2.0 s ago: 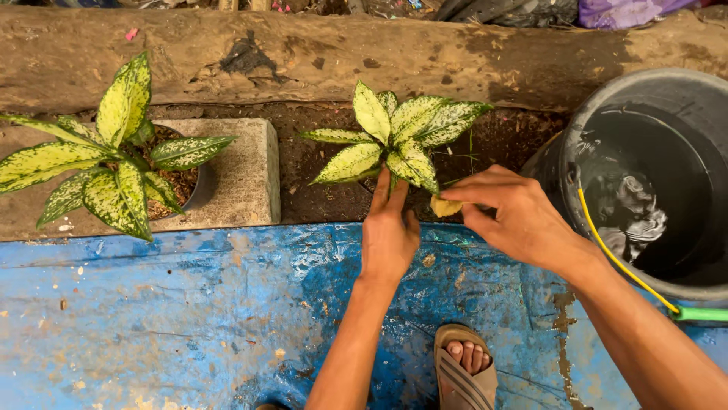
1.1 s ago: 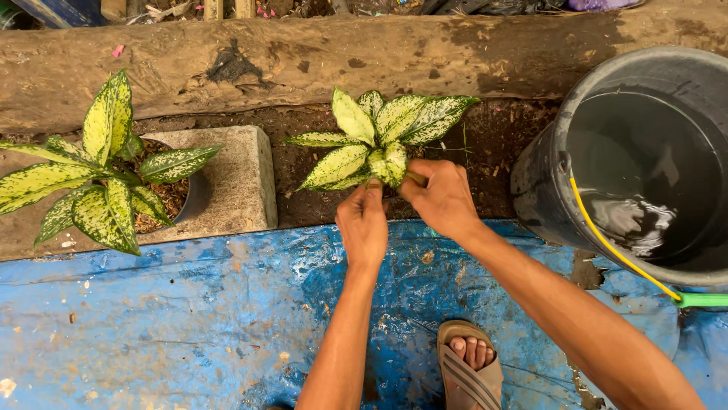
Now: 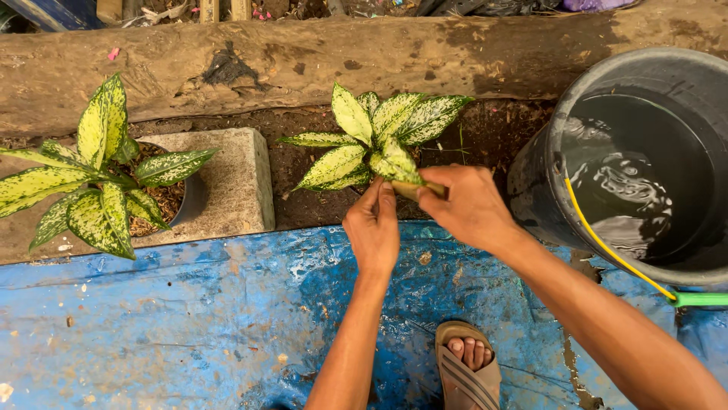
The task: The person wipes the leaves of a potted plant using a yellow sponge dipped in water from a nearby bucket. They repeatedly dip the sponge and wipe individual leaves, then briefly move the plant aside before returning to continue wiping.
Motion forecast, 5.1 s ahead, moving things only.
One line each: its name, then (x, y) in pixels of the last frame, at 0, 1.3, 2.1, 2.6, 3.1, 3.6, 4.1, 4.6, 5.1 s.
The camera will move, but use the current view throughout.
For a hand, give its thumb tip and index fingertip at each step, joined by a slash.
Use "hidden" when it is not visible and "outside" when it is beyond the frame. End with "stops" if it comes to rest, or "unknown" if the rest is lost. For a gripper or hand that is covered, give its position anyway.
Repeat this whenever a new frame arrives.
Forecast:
yellow sponge: (414, 189) (454, 176) (479, 190) (420, 198) (400, 203) (403, 218) (429, 187) (403, 207) (403, 200)
left hand: (386, 188)/(379, 176) (383, 185)/(363, 183) (423, 210)/(418, 192) (396, 198)/(394, 182) (382, 204)/(381, 189) (383, 202)/(376, 191) (384, 200)/(380, 188) (386, 201)/(384, 192) (377, 197)/(387, 192)
right hand: (421, 193)/(428, 187) (463, 182)/(451, 159) (488, 199)/(482, 173) (431, 198)/(424, 179) (419, 224)/(405, 199) (425, 232)/(410, 209) (444, 195)/(433, 174) (420, 226)/(410, 203) (419, 220)/(410, 198)

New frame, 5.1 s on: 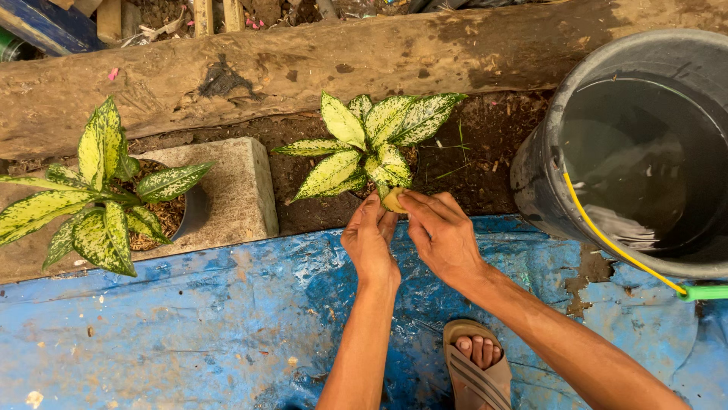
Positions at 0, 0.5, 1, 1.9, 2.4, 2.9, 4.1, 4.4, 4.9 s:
yellow sponge: (395, 200) (411, 222) (443, 120) (367, 183) (363, 199) (365, 226) (376, 171) (367, 188) (437, 217)
left hand: (370, 199)/(380, 193) (371, 195)/(376, 194) (371, 194)/(370, 180) (382, 191)/(385, 174) (345, 196)/(368, 185) (336, 192)/(364, 182) (352, 187)/(370, 182) (351, 190)/(366, 185) (369, 192)/(364, 176)
right hand: (412, 220)/(401, 199) (432, 231)/(419, 216) (460, 122)/(452, 99) (391, 184)/(368, 171) (393, 207)/(367, 197) (397, 242)/(375, 232) (395, 189)/(387, 165) (381, 225)/(367, 201) (457, 211)/(439, 202)

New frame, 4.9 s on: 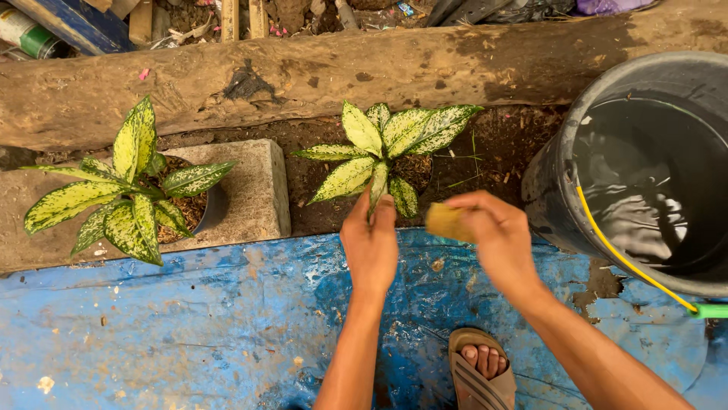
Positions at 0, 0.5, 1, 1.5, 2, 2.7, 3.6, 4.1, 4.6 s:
yellow sponge: (449, 222) (451, 223) (443, 219) (447, 220) (491, 210) (464, 218) (221, 176) (169, 201) (431, 203)
potted plant with pale speckled leaves: (386, 159) (386, 159) (386, 159) (398, 163) (411, 146) (419, 164) (154, 136) (102, 165) (121, 169)
potted plant with yellow-green speckled leaves: (151, 190) (151, 190) (151, 190) (151, 190) (151, 190) (143, 197) outside (232, 394) (328, 258)
left hand: (385, 193)/(380, 178) (376, 210)/(350, 186) (333, 240)/(329, 224) (205, 269)/(206, 256) (163, 241)/(182, 227) (160, 236)/(176, 241) outside outside (299, 291)/(302, 272)
right hand: (470, 216)/(452, 207) (439, 192)/(438, 181) (429, 186)/(434, 166) (441, 192)/(444, 172) (478, 172)/(473, 154) (458, 194)/(460, 177) (190, 151)/(191, 136) (121, 185)/(137, 153) (420, 164)/(432, 117)

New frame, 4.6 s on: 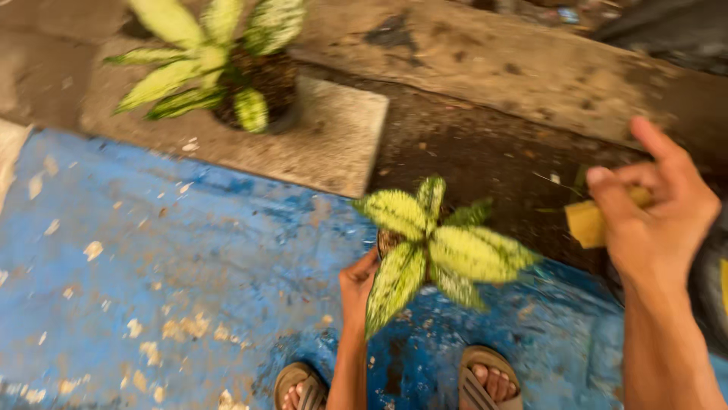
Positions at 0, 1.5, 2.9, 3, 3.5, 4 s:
yellow sponge: (594, 220) outside outside (686, 215) (562, 201) (548, 202)
potted plant with yellow-green speckled leaves: (423, 241) (554, 189) stops
left hand: (384, 263)/(387, 247) (557, 203)/(551, 198) (547, 222)/(544, 192) (547, 222)/(544, 187) (529, 221)/(540, 196) (518, 204)/(542, 199)
right hand: (600, 177)/(637, 134) outside outside (660, 217)/(643, 198) (574, 219)/(570, 194) (567, 231)/(554, 192)

